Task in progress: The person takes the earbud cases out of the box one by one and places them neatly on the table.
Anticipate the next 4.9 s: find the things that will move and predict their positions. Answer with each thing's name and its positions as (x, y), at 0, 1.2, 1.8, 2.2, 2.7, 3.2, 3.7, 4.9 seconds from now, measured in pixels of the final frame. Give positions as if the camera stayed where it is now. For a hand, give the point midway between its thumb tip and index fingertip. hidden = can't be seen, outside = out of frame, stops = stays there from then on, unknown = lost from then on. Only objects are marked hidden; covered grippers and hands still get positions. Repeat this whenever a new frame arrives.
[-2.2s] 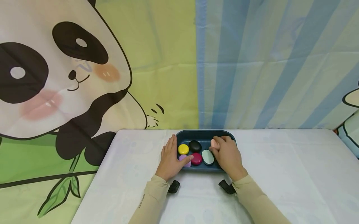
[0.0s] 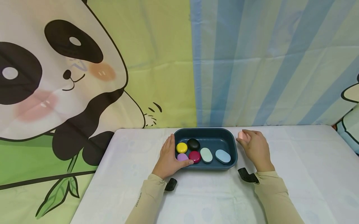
light blue earbud case: (223, 156) (223, 156) (223, 156) (223, 156) (223, 156) (221, 155) (220, 155) (219, 148)
right hand: (241, 135) (241, 138) (238, 134) (230, 139) (221, 148) (221, 155) (224, 158) (220, 149)

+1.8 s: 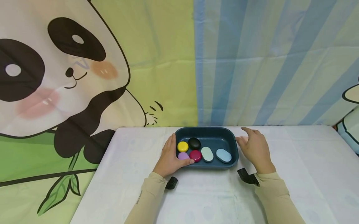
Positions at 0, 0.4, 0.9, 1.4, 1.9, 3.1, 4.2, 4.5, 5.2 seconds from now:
light blue earbud case: (224, 156) (224, 156) (224, 156) (222, 154) (221, 154) (220, 148) (230, 139) (238, 139) (254, 137)
right hand: (239, 133) (231, 138) (222, 147) (222, 154) (225, 157) (221, 148) (231, 141) (239, 141) (257, 139)

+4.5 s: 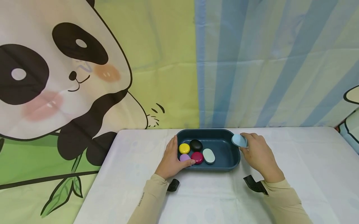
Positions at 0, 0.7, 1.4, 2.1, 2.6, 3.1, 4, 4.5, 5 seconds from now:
light blue earbud case: (240, 141) (256, 139) (265, 140) (265, 144) stops
right hand: (241, 142) (258, 140) (268, 142) (269, 144) (267, 141) (249, 139) (221, 146) (214, 152) (210, 156)

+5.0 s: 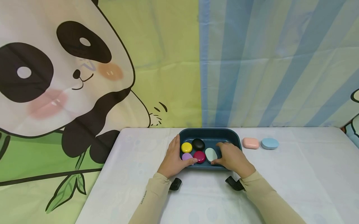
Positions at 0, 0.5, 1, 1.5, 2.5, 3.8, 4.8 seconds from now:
mint green earbud case: (211, 155) (211, 155) (211, 152) (212, 152) (223, 145) (257, 137) (282, 138)
right hand: (213, 156) (212, 159) (212, 155) (213, 154) (222, 147) (257, 139) (285, 141)

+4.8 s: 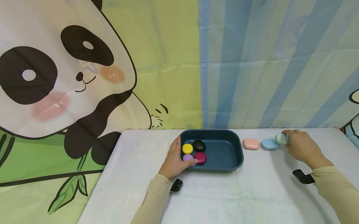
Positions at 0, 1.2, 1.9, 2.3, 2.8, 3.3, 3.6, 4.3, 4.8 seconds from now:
right hand: (285, 141) (288, 142) (257, 138) (241, 137) (222, 140) (207, 143) (202, 144) (195, 146) (197, 146)

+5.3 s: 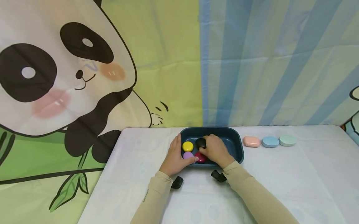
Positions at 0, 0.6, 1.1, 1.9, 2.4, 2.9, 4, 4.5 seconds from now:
black earbud case: (201, 143) (209, 141) (218, 140) (235, 141) (248, 144) (252, 148) (253, 153) (256, 152)
right hand: (201, 145) (208, 142) (217, 141) (236, 143) (247, 146) (253, 150) (254, 154) (253, 149)

